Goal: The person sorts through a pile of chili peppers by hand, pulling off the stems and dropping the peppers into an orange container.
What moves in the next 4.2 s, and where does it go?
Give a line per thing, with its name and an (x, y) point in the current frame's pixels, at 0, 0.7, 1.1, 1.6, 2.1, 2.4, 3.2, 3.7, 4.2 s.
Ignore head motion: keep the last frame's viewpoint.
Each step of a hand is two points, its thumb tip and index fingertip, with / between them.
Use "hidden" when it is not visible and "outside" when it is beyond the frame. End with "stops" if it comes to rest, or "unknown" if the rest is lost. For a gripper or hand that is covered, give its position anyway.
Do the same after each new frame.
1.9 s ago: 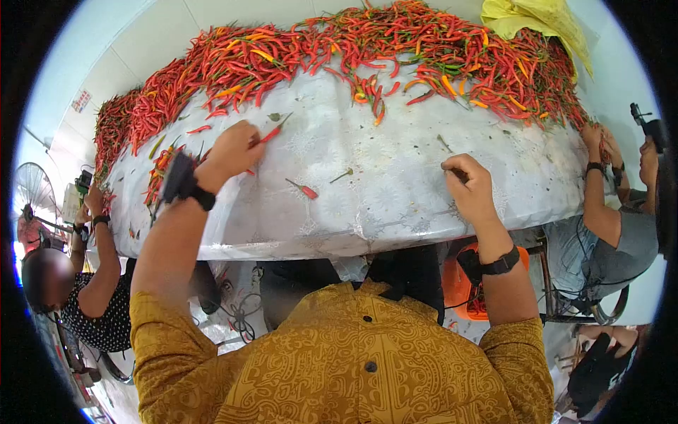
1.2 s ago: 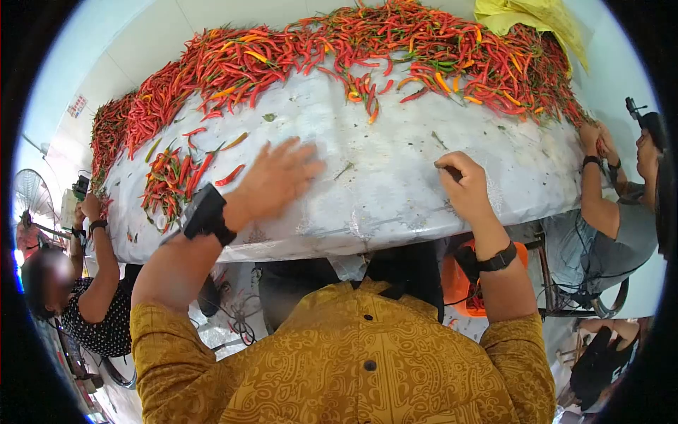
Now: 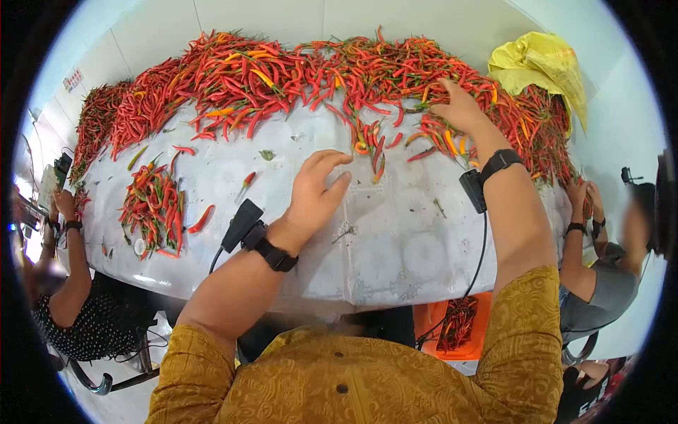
batch of red and green chilies: hidden hidden (379, 149) (385, 176) (394, 184) (394, 184) (394, 184) (393, 182) (403, 184)
left hand: (347, 176)/(349, 158) (347, 179)/(348, 162) (344, 176)/(344, 159) (360, 197)/(360, 171) (330, 203)/(331, 182) (322, 186)/(322, 164) (319, 186)/(322, 164) (317, 182)/(320, 163) (400, 206)/(400, 176)
right hand: (431, 110)/(437, 81) (363, 82)/(371, 64) (360, 141)/(356, 118) (397, 211)/(393, 172) (434, 185)/(436, 151) (437, 148)/(446, 120) (406, 130)/(416, 111) (416, 192)/(409, 162) (407, 175)/(401, 140)

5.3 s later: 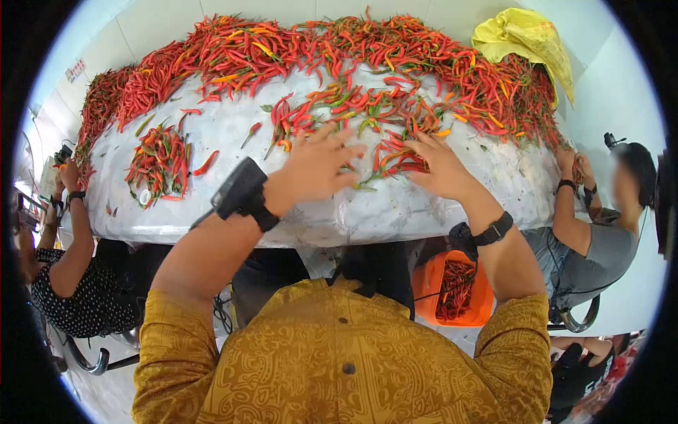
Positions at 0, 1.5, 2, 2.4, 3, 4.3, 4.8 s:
handful of yellow-orange chilies: hidden (431, 133) (441, 119) (383, 156) (446, 110) (449, 98) (451, 96)
left hand: (352, 179)/(357, 150) (332, 141)/(336, 131) (329, 139)/(333, 130) stops
right hand: (411, 182)/(406, 145) (430, 145)/(429, 136) (431, 136)/(433, 124) (391, 166)/(386, 158) (431, 108)/(433, 106) (438, 110)/(443, 109) (436, 107)/(442, 110)

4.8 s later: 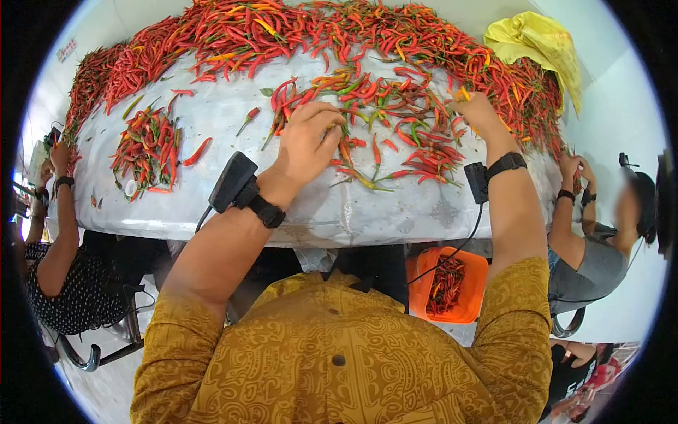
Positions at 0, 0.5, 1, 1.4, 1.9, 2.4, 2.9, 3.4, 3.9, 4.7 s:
handful of yellow-orange chilies: (465, 95) (465, 113) (469, 133) (516, 206) hidden hidden hidden hidden hidden hidden
handful of red chilies: hidden hidden hidden hidden hidden hidden (417, 155) (396, 81) (373, 98) (359, 76)
left hand: (335, 129)/(340, 120) (334, 128)/(339, 120) (335, 130)/(338, 121) (331, 130)/(338, 120) (334, 131)/(341, 122) (328, 129)/(333, 119) (329, 127)/(335, 118) (330, 126)/(337, 116) (343, 149)/(353, 138) (349, 152)/(358, 142)
right hand: (449, 105)/(454, 108) (463, 127)/(461, 115) (466, 142)/(466, 131) (510, 211)/(511, 209) (504, 252)/(509, 238) (423, 172)/(425, 162) (428, 171)/(423, 161) (397, 92)/(390, 84) (385, 106)/(378, 94) (366, 83)/(358, 73)

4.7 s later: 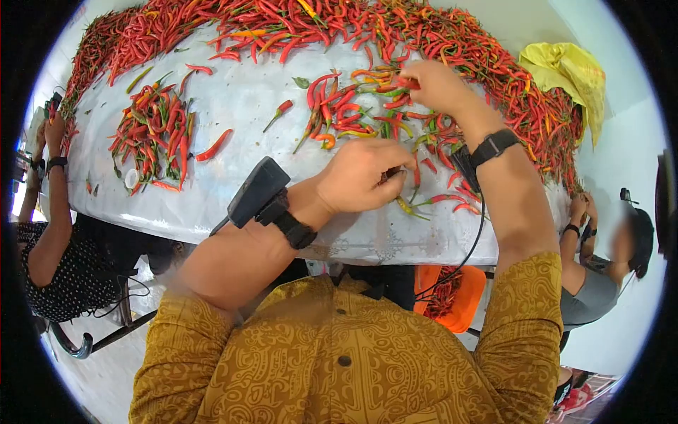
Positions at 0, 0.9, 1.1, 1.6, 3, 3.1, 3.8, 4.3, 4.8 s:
handful of red chilies: (407, 83) (349, 84) (316, 107) (308, 80) (399, 114) (394, 118) (298, 131) (376, 87) (414, 177)
left hand: (399, 175)/(411, 167) (396, 191)/(410, 184) (394, 196)/(408, 187) (396, 195)/(409, 185) (397, 201)/(405, 190) (397, 201)/(403, 190) (390, 216)/(401, 206) (391, 194)/(398, 185) (395, 171)/(395, 163)
right hand: (414, 92)/(406, 78) (361, 93)/(353, 80) (336, 109)/(326, 106) (328, 83)/(321, 75) (405, 128)/(406, 113) (407, 128)/(403, 113) (320, 127)/(316, 123) (391, 105)/(393, 90) (426, 180)/(423, 170)

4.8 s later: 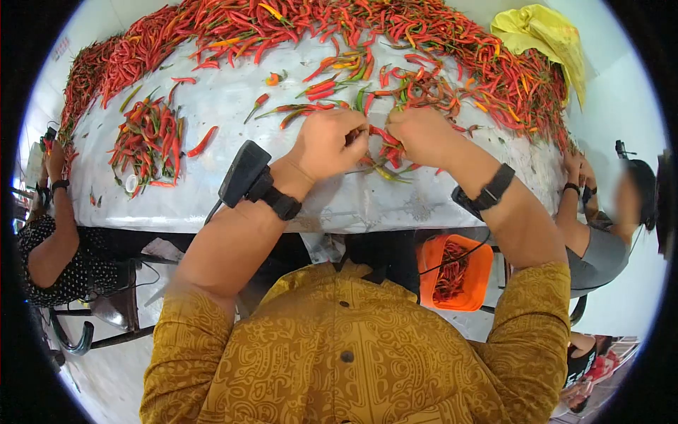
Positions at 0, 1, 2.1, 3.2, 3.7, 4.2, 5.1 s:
batch of red and green chilies: (376, 104) (376, 104) (392, 120) (348, 89) (237, 123) (192, 121) (203, 138)
left hand: (364, 138)/(364, 130) (428, 157)/(433, 147) (337, 94)/(336, 88) (310, 118)/(310, 102) (208, 96)/(203, 81) (374, 79)/(367, 51) (241, 118)/(249, 96)
right hand: (402, 147)/(398, 138) (510, 226)/(514, 218) (465, 162)/(461, 138) (414, 116)/(399, 79) (286, 141)/(260, 118) (436, 158)/(429, 128) (302, 128)/(292, 111)

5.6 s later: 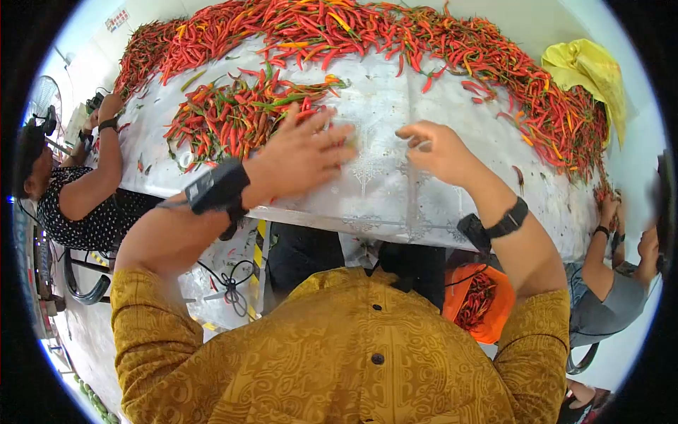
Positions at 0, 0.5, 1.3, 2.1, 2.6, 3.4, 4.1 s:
batch of red and green chilies: (254, 114) (226, 105) (221, 114) stops
batch of red and orange chilies: hidden hidden (531, 128) (453, 112) stops
left hand: (329, 177)/(351, 158) (255, 122)/(261, 103) (394, 113)/(398, 96) (393, 125)/(399, 108) (395, 126)/(396, 113) stops
right hand: (409, 156)/(399, 136) (499, 180)/(496, 159) (529, 147)/(545, 128) (507, 75)/(511, 44) (479, 95)/(470, 80) (498, 90)/(498, 57) (494, 112)/(486, 94)

